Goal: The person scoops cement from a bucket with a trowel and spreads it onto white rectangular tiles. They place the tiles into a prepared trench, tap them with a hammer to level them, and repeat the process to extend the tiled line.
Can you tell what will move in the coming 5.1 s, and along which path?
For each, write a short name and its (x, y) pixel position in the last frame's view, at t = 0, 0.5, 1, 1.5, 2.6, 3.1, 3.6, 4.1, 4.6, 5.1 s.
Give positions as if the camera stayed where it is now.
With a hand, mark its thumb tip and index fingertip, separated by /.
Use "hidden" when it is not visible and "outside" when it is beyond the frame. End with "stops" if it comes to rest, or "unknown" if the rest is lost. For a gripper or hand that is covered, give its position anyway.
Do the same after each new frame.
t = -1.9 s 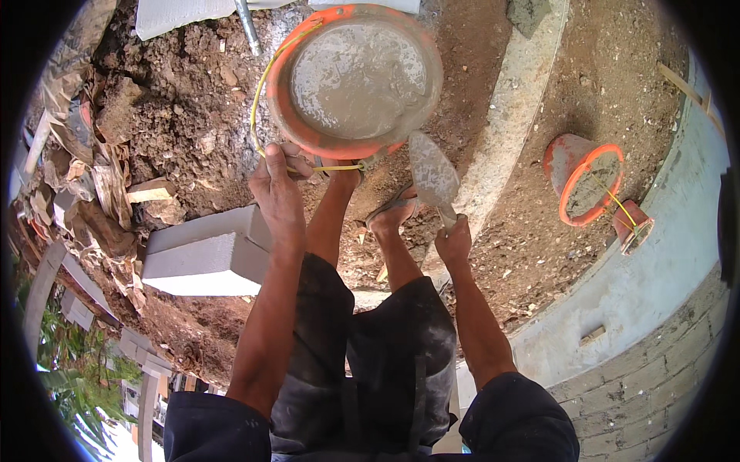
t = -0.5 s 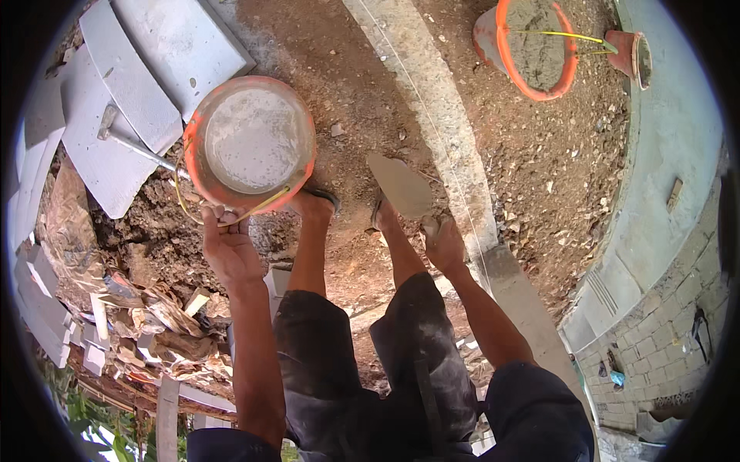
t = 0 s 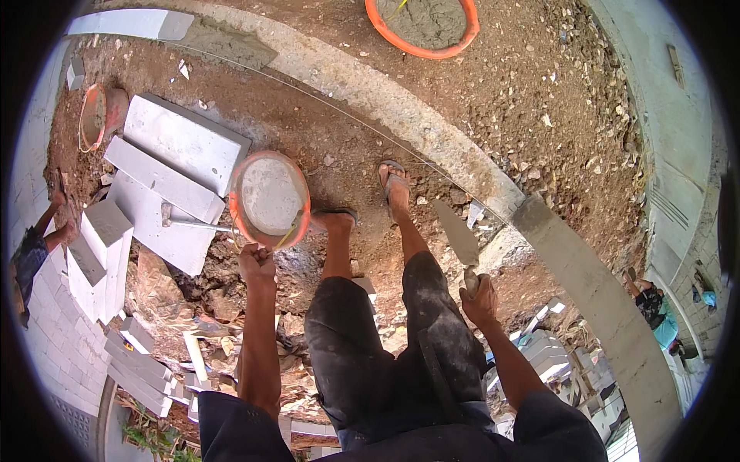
orange bucket with watery slurry: (271, 200) (354, 233) (521, 144) (481, 102) stops
wooden-handled trowel: (459, 240) (496, 311) (460, 317) (479, 330) (198, 40) (143, 110) (157, 101) (182, 73) (175, 81) (294, 157)
orange mortar bucket with white handle grip: (102, 115) (102, 115) (102, 115) (102, 115) (102, 115) (102, 115) (98, 116) (56, 126) (97, 198) (171, 198)
left hand: (253, 243)/(252, 248) (327, 325)/(323, 327) (541, 205)/(543, 197) (499, 118)/(487, 101) (143, 215)/(151, 217) (108, 142)/(111, 152) (81, 134)/(83, 140) (34, 176)/(31, 185) (73, 238)/(76, 245) (155, 241)/(161, 241)
right hand: (462, 290)/(477, 279) (465, 343)/(478, 342) (433, 346)/(440, 345) (446, 360)/(448, 368) (208, 118)/(227, 113) (136, 137)/(147, 132) (148, 129)/(161, 128) (180, 109)/(193, 98) (183, 115)/(198, 121) (273, 144)/(293, 149)

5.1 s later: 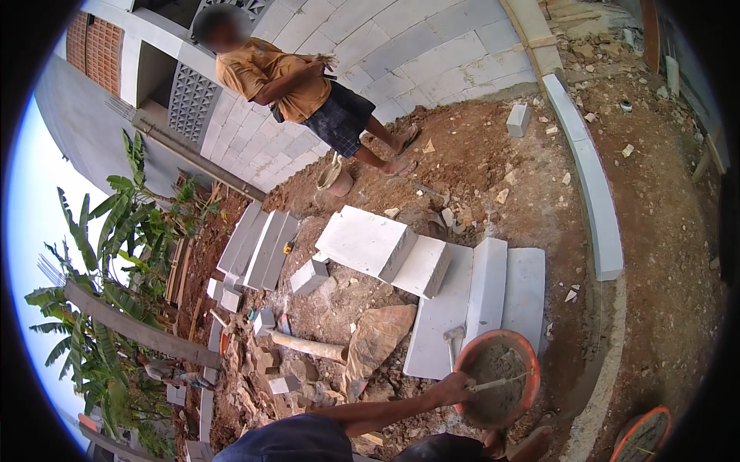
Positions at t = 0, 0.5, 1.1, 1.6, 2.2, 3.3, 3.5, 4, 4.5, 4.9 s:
wooden-handled trowel: (532, 445) (558, 415) (549, 418) (531, 347) (534, 344) (522, 397) (543, 363) (528, 354) (548, 364) (507, 419)
orange mortar bucket with white handle grip: (496, 379) (516, 377) (525, 374) (533, 374) (536, 372) (529, 372) (530, 368) (534, 367) (535, 380) (534, 382)
left hand: (475, 402)/(470, 398) (496, 398)/(493, 392) (485, 344)/(484, 345) (496, 353)/(499, 352) (496, 352)/(499, 355) (486, 349)/(490, 358) (490, 347)/(496, 355) (502, 348)/(512, 347) (510, 365)/(516, 357) (509, 366)/(515, 359)
right hand: (540, 431)/(535, 437) (530, 451)/(532, 455) (538, 449)/(551, 445) (538, 366)/(546, 365) (557, 371)/(559, 358) (534, 417)/(539, 406) (554, 392)/(560, 380) (549, 378)/(547, 367) (566, 392)/(568, 385) (507, 440)/(510, 438)

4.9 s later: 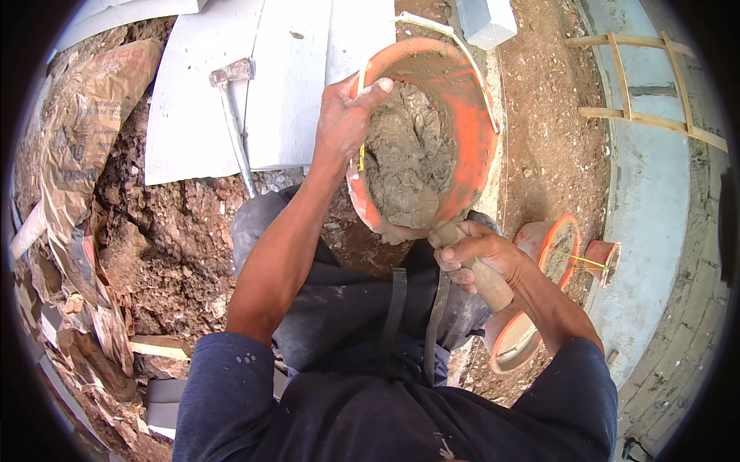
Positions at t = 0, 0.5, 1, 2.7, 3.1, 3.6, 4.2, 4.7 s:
wooden-handled trowel: (419, 210) (483, 143) (426, 239) (394, 240) (424, 178) (413, 153) (388, 195) (475, 173)
orange mortar bucket with white handle grip: (421, 139) (413, 124) (422, 123) (416, 177) (439, 164) (405, 151) (411, 150) (398, 149)
left hand: (391, 82)/(390, 78) (383, 59)/(380, 60) (393, 60)/(391, 56) (394, 141)/(393, 116) (409, 132)/(405, 109) (362, 112)/(354, 92) (363, 112)/(357, 99) (338, 107)/(336, 97)
right hand: (451, 257)/(440, 251) (516, 231)/(518, 207) (405, 310)/(405, 297) (412, 285)/(419, 282) (435, 215)/(445, 203) (457, 230)/(465, 204) (392, 258)/(391, 252) (480, 257)/(472, 255)

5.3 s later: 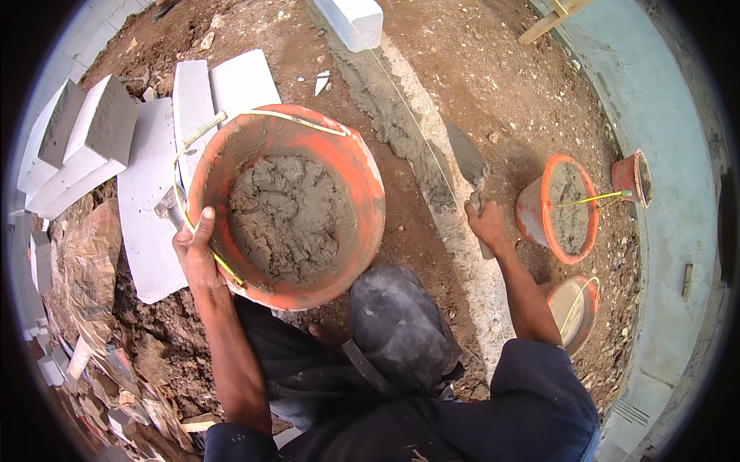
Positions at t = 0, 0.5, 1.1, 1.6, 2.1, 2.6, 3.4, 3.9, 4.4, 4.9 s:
wooden-handled trowel: (468, 162) (361, 216) (318, 234) (448, 44) (377, 34) (393, 145) (422, 180) (324, 223) (318, 253) (322, 228)
orange mortar bucket with white handle grip: (287, 208) (301, 206) (308, 202) (281, 202) (282, 203) (281, 209) (283, 205) (311, 219) (293, 217) (292, 206)
left hand: (210, 209)/(211, 198) (250, 183)/(247, 164) (233, 191)/(239, 175) (201, 208)/(205, 199) (199, 218)/(207, 211) (193, 220)/(207, 218) (220, 211)/(218, 195) (262, 204)/(261, 179) (238, 202)/(238, 185) (211, 189)/(220, 179)
right hand: (467, 203)/(479, 206) (423, 249)/(430, 228) (357, 276)/(381, 284) (450, 100)/(452, 103) (368, 89)/(371, 100) (378, 160)/(380, 170) (415, 217)/(419, 223) (382, 274)/(388, 264) (342, 294)/(364, 298) (371, 283)/(392, 290)

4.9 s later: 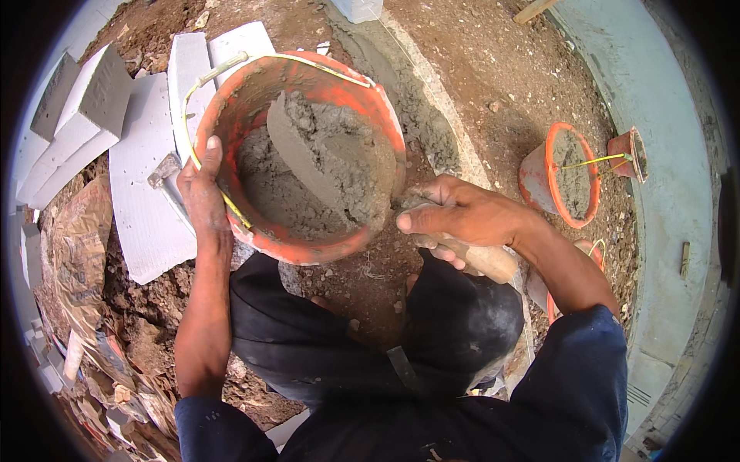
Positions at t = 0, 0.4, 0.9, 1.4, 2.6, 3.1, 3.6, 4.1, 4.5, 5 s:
wooden-handled trowel: (341, 167) (530, 142) (425, 112) (362, 205) (439, 196) (426, 172) (427, 169) (431, 146) (449, 201) (479, 142)
orange mortar bucket with white handle grip: (301, 158) (292, 157) (337, 153) (328, 159) (283, 167) (280, 159) (287, 160) (285, 164) (300, 159) (341, 173)
left hand: (213, 138)/(222, 133) (200, 140)/(206, 135) (279, 118)/(272, 107) (275, 135)/(270, 117) (204, 166)/(199, 159) (205, 162)/(202, 153) (210, 157)/(204, 155) (207, 164)/(205, 163) (222, 158)/(220, 149) (268, 168)/(270, 152)
right hand: (399, 223)/(417, 238) (530, 196)/(531, 210) (474, 169)/(487, 161) (405, 233)/(424, 226) (444, 240)/(441, 245) (423, 202)/(429, 207) (439, 194)/(448, 196) (425, 173)/(424, 184) (441, 235)/(443, 243) (490, 170)/(496, 178)

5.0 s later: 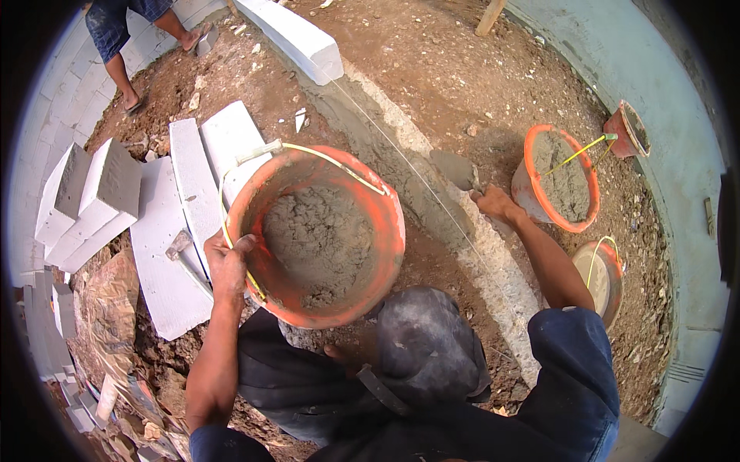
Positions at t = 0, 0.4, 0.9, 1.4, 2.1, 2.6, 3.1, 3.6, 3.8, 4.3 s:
wooden-handled trowel: (456, 172) (444, 176) (409, 127) (393, 112) (303, 213) (257, 234) (508, 202) (470, 190) (323, 207) (308, 190)
orange mortar bucket with white handle grip: (314, 236) (280, 245) (281, 244) (265, 231) (263, 215) (250, 206) (236, 205) (256, 203) (270, 208) (269, 215)
left hand: (250, 242)/(251, 227) (212, 255)/(210, 243) (213, 256)/(208, 248) (207, 238)/(201, 213) (213, 218)/(205, 203) (181, 210)/(178, 200) (163, 220)/(166, 213) (191, 201)/(188, 193) (211, 200)/(210, 194) (226, 204)/(229, 203)
right hand: (471, 198)/(482, 203) (466, 183)/(475, 197) (425, 149)/(431, 163) (435, 170)/(449, 160) (328, 224)/(347, 222) (277, 263)/(300, 281) (522, 275)/(530, 283) (489, 263)/(496, 254) (363, 244)/(368, 232) (336, 205)/(351, 209)

